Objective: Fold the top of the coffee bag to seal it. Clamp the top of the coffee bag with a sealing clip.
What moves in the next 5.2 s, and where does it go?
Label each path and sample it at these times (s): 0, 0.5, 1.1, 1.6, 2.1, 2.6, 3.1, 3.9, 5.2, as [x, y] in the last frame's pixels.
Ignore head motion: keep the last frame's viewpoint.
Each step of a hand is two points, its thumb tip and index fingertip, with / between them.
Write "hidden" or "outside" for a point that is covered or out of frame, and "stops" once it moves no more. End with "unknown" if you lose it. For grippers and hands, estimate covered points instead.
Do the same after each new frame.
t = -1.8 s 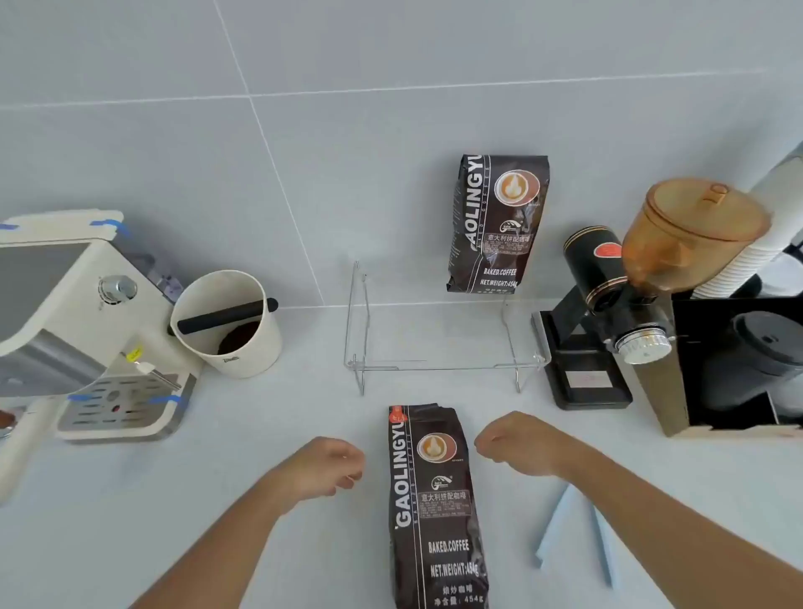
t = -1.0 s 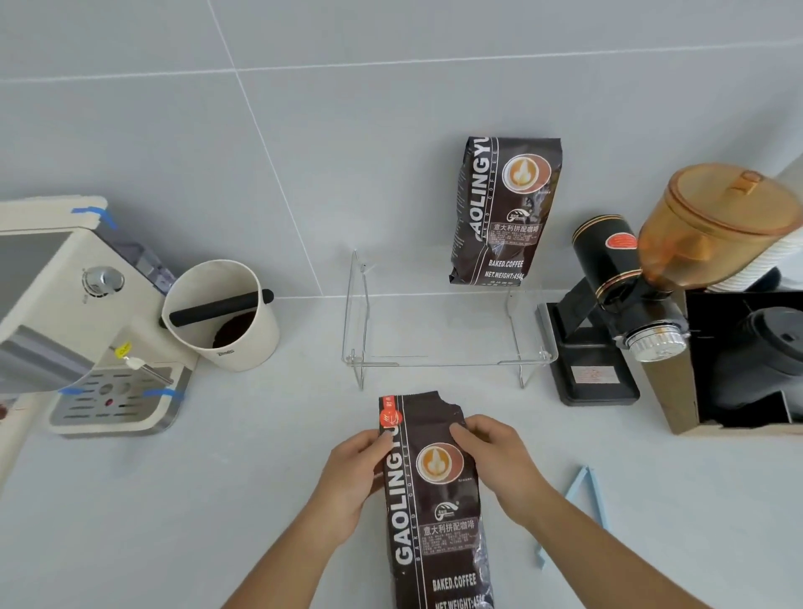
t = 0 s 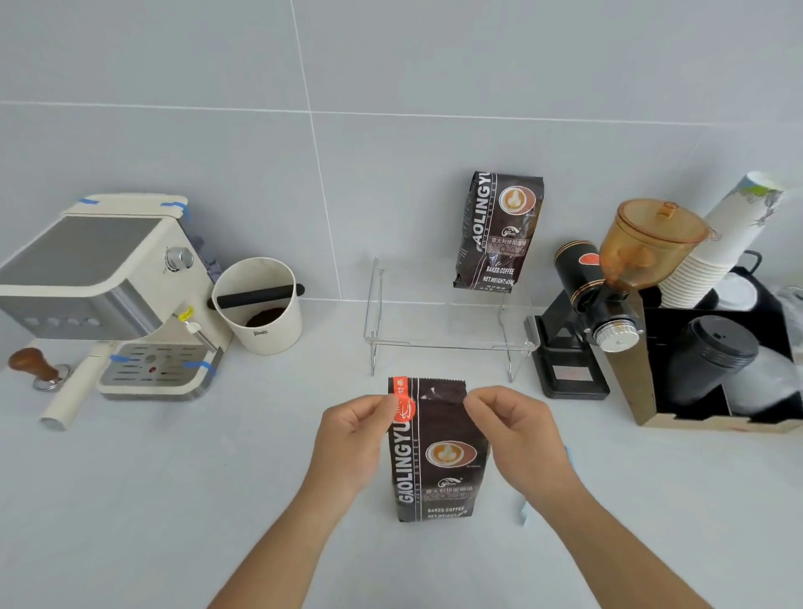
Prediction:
dark brown coffee bag: [437, 455] [435, 454] [436, 469] [440, 477] [439, 487] [441, 488] [446, 478] [441, 473] [437, 470]
light blue sealing clip: [526, 512] [526, 512] [526, 512] [526, 512] [526, 512] [526, 512] [526, 512] [581, 458] [430, 421]
left hand: [395, 398]/[409, 407] [394, 401]/[401, 399] [406, 413]/[413, 410] [412, 425]/[425, 420] [417, 453]/[424, 439] [410, 452]/[421, 455] [414, 443]/[421, 446] [398, 445]/[407, 435] [394, 437]/[402, 405]
right hand: [467, 403]/[461, 416] [465, 391]/[461, 403] [455, 416]/[448, 418] [457, 421]/[448, 418] [453, 458]/[440, 447] [468, 452]/[461, 452] [571, 445]/[568, 443] [581, 484]/[575, 490] [450, 408]/[439, 409]

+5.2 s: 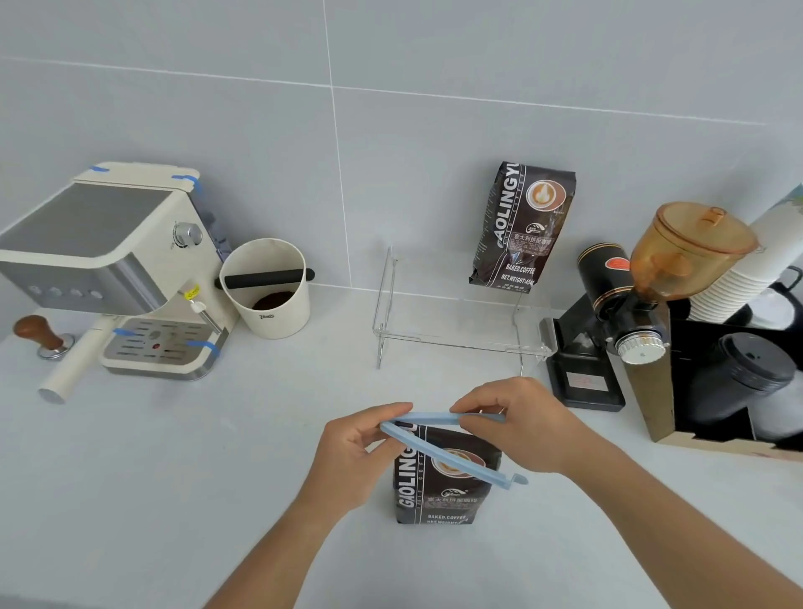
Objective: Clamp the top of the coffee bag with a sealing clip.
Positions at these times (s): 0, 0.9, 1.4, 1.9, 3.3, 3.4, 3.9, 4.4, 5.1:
light blue sealing clip: [448, 441] [464, 423] [455, 419] [447, 421] [484, 414] [485, 413] [489, 420] [497, 423] [499, 424]
left hand: [399, 439]/[410, 407] [416, 448]/[416, 409] [406, 443]/[409, 413] [397, 449]/[404, 417] [450, 436]/[455, 421] [448, 435]/[453, 418] [447, 440]/[453, 421] [447, 443]/[458, 424] [453, 440]/[457, 417]
right hand: [461, 414]/[449, 414] [484, 467]/[473, 413] [478, 455]/[470, 412] [470, 459]/[463, 408] [489, 445]/[502, 431] [488, 448]/[503, 431] [479, 451]/[474, 432] [476, 450]/[472, 433] [491, 447]/[484, 424]

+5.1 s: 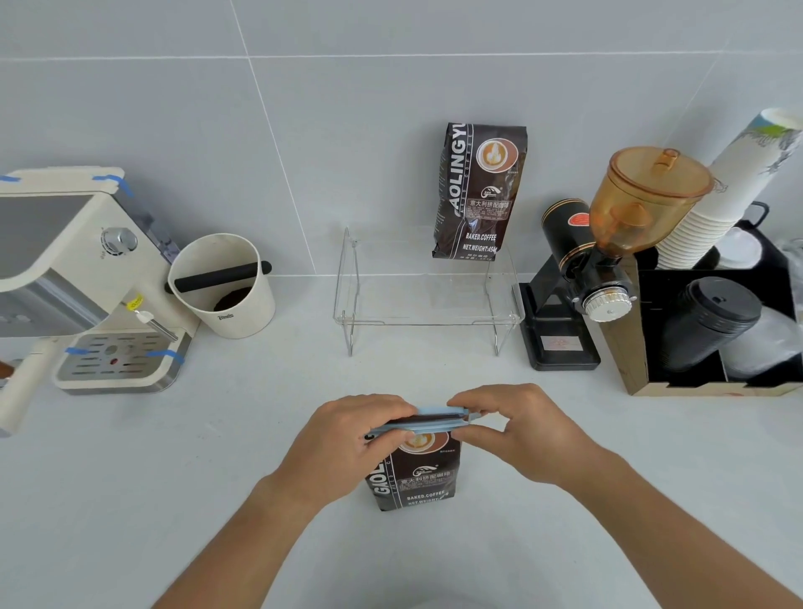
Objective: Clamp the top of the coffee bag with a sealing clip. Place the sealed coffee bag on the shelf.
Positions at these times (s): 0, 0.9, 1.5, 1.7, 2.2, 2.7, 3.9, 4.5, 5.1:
dark brown coffee bag: [414, 465] [410, 467] [409, 470] [408, 468] [408, 461] [410, 458] [379, 156] [383, 193] [384, 191]
light blue sealing clip: [422, 421] [412, 426] [407, 434] [403, 429] [403, 418] [408, 413] [374, 70] [381, 144] [384, 140]
left hand: [411, 428]/[415, 403] [383, 429]/[391, 415] [381, 439]/[389, 431] [378, 441]/[392, 422] [374, 470]/[374, 423] [378, 484]/[375, 434] [344, 178]/[343, 133] [358, 208]/[353, 178] [361, 200]/[359, 176]
right hand: [454, 428]/[446, 405] [456, 433]/[452, 422] [453, 442]/[452, 433] [451, 440]/[449, 427] [445, 464]/[429, 415] [442, 470]/[433, 419] [416, 171]/[408, 126] [406, 200]/[399, 164] [404, 198]/[396, 180]

